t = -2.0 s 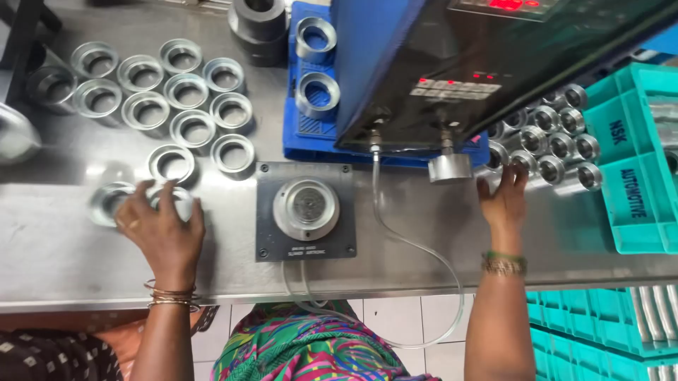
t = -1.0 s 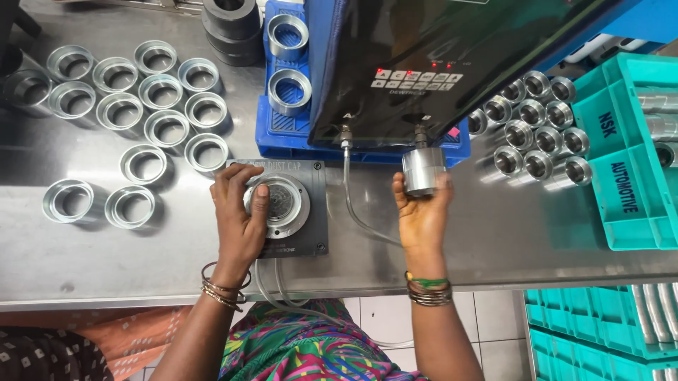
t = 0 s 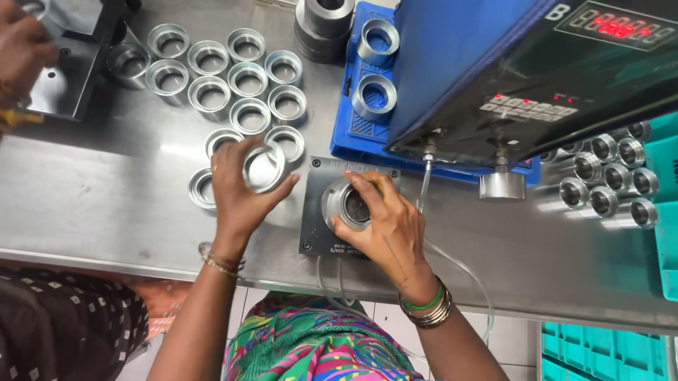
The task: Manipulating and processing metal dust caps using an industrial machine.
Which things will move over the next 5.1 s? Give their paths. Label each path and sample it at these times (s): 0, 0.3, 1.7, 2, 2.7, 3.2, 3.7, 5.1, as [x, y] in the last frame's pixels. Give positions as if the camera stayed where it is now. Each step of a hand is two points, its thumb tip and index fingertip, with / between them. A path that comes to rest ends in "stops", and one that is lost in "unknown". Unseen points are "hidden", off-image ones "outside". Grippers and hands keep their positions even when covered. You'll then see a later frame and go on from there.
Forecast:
silver metal dust cap: [264, 167] [236, 189] [227, 174] [227, 174] [227, 174] [227, 174] hidden hidden
silver metal dust cap: [355, 204] [350, 203] [345, 205] [354, 212] [250, 197] [219, 163] stops
silver metal dust cap: [573, 193] [573, 193] [492, 203] [476, 248] [352, 204] [310, 197] [313, 189] [270, 190]
left hand: [299, 182]/[266, 146] [257, 197]/[236, 172] [352, 197]/[345, 178] [375, 232]/[362, 183] [275, 209]/[253, 178] [339, 176]/[329, 156] [344, 169]/[337, 154] [285, 173]/[279, 165]
right hand: [335, 221]/[348, 174] [451, 225]/[447, 217] [537, 209]/[498, 193] [504, 237]/[487, 221] [449, 212]/[455, 211] [521, 121]/[542, 105] [525, 161]/[534, 139] [582, 207]/[591, 199]

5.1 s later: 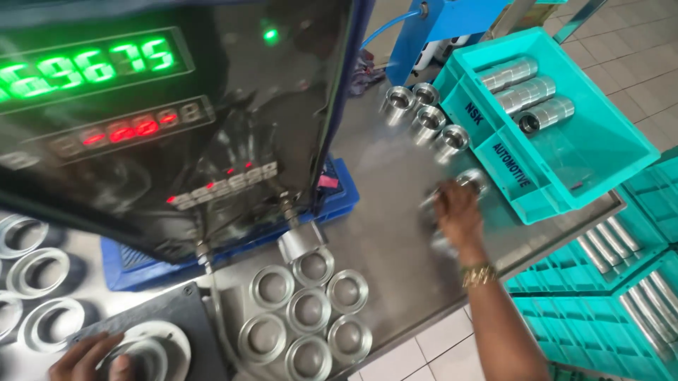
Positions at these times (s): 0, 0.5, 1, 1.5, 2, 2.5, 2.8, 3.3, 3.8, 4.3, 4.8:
silver metal dust cap: [132, 363] [123, 372] [114, 380] [155, 367] [146, 364] [148, 357] [161, 359] outside outside outside outside
silver metal dust cap: hidden [333, 99] [333, 99] [355, 130] [379, 161] [403, 194] [343, 256] [319, 258] [321, 248] [329, 285] [184, 357]
silver metal dust cap: [470, 185] [348, 243] stops
silver metal dust cap: [398, 102] [408, 113] [424, 169] [404, 228] [380, 241] stops
silver metal dust cap: [425, 95] [435, 108] [449, 156] [438, 242] [411, 263] stops
silver metal dust cap: [453, 140] [453, 140] [480, 165] [461, 274] [435, 299] stops
right hand: [437, 198]/[441, 185] [413, 119]/[419, 107] [425, 192]/[429, 175] [377, 273]/[405, 244] [356, 135]/[354, 117] [398, 195]/[405, 177] [341, 268]/[358, 238] [318, 260]/[343, 238] [347, 243]/[319, 240] [342, 271]/[331, 262] outside/[165, 335]

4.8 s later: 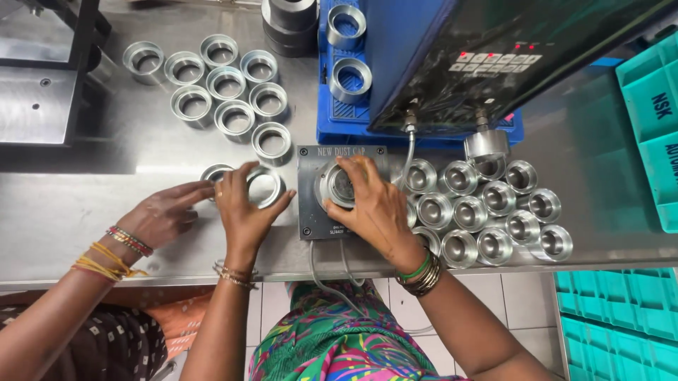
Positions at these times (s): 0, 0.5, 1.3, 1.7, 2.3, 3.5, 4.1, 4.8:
silver metal dust cap: [262, 187] [204, 165] [204, 165] [204, 165] hidden hidden hidden hidden
silver metal dust cap: [459, 248] [456, 239] [476, 154] [476, 155] [473, 158] [525, 194] [567, 204] [497, 182]
left hand: [292, 194]/[259, 166] [289, 165]/[268, 138] [333, 167]/[319, 144] [335, 168]/[321, 146] [335, 168]/[322, 147] [462, 199]/[474, 164] [456, 169]/[456, 166] [483, 199]/[510, 151]
right hand: [326, 204]/[342, 160] [439, 255]/[453, 219] [461, 162]/[500, 156] [463, 164]/[501, 157] [460, 165]/[493, 161] [568, 198]/[529, 186] [625, 217]/[584, 180] [544, 182]/[486, 167]

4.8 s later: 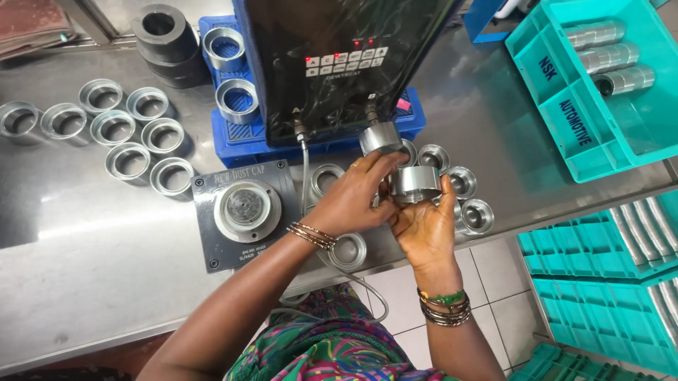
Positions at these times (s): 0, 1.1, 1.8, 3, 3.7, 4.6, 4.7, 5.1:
silver metal dust cap: [246, 206] [246, 206] [245, 219] [74, 258] hidden hidden hidden hidden
silver metal dust cap: [415, 183] [393, 165] [386, 161] [260, 211] [248, 210] [243, 209] [244, 212] [251, 220]
silver metal dust cap: [429, 239] [429, 239] [429, 239] [429, 239] [418, 232] [390, 157] [390, 157] [390, 197]
left hand: [389, 205]/[405, 155] [294, 231]/[301, 211] [246, 227]/[241, 208] [144, 228]/[106, 219] [235, 196]/[219, 178] [235, 199]/[220, 181] [235, 199]/[220, 182] [280, 237]/[253, 193]
right hand: [450, 177]/[399, 171] [384, 174]/[410, 159] [391, 160]/[409, 143] [406, 262]/[430, 225] [399, 242]/[423, 213] [419, 157]/[379, 170] [416, 159]/[372, 172] [404, 187]/[401, 175]

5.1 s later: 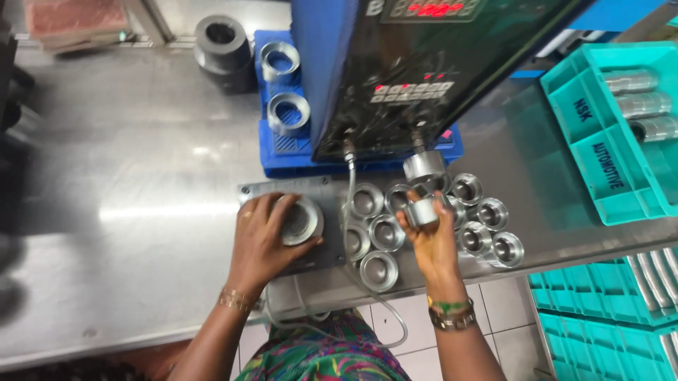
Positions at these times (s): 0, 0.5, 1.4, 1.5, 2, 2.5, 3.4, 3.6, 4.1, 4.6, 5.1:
silver metal dust cap: [299, 222] [194, 211] [143, 202] stops
silver metal dust cap: [423, 212] [295, 214] [287, 208] [288, 208] [290, 209] [291, 209] [137, 189] stops
silver metal dust cap: [421, 227] [421, 227] [435, 194] [428, 179] [425, 175] [390, 212] [287, 216] [287, 216] [292, 214] stops
silver metal dust cap: [475, 239] [475, 239] [475, 239] [475, 239] [475, 239] [475, 239] [443, 243] [416, 247] [435, 215] [425, 176] [424, 206]
left hand: [317, 241]/[296, 196] [230, 211]/[190, 189] [285, 192]/[274, 173] [285, 194]/[275, 174] [285, 198]/[275, 177] [317, 226]/[291, 181] [223, 178]/[203, 162] [258, 183]/[244, 164] [304, 203]/[295, 183] [302, 206]/[293, 187] [317, 237]/[294, 190]
right hand: [439, 203]/[434, 191] [284, 237]/[299, 188] [414, 205]/[450, 187] [411, 190]/[447, 173] [444, 172]/[448, 166] [384, 218]/[407, 189] [431, 253]/[437, 253] [433, 243]/[428, 245] [418, 222]/[438, 203] [424, 176]/[447, 168] [438, 201]/[430, 188]

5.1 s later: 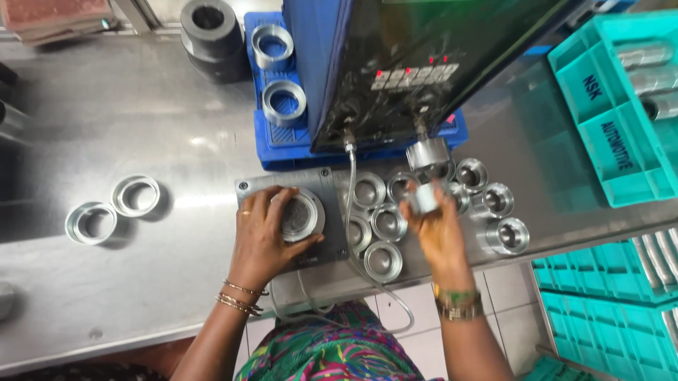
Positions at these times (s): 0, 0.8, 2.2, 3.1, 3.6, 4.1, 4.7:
silver metal dust cap: [297, 216] [162, 232] [124, 242] stops
silver metal dust cap: [425, 198] [297, 216] [297, 224] [172, 213] [164, 208] stops
silver metal dust cap: [457, 198] [441, 199] [421, 208] [303, 218] [285, 215] stops
silver metal dust cap: [388, 223] [388, 223] [388, 223] [388, 223] [428, 180] [424, 167] [426, 166]
left hand: [318, 237]/[293, 190] [191, 234]/[161, 215] [321, 252]/[294, 196] [198, 215]/[178, 197] [280, 202]/[265, 179] [282, 203]/[270, 183] [282, 204]/[272, 186]
right hand: [439, 192]/[430, 180] [405, 203]/[420, 193] [436, 200]/[428, 190] [425, 252]/[407, 226] [415, 196]/[444, 176] [423, 173]/[444, 162] [425, 167]/[448, 157]

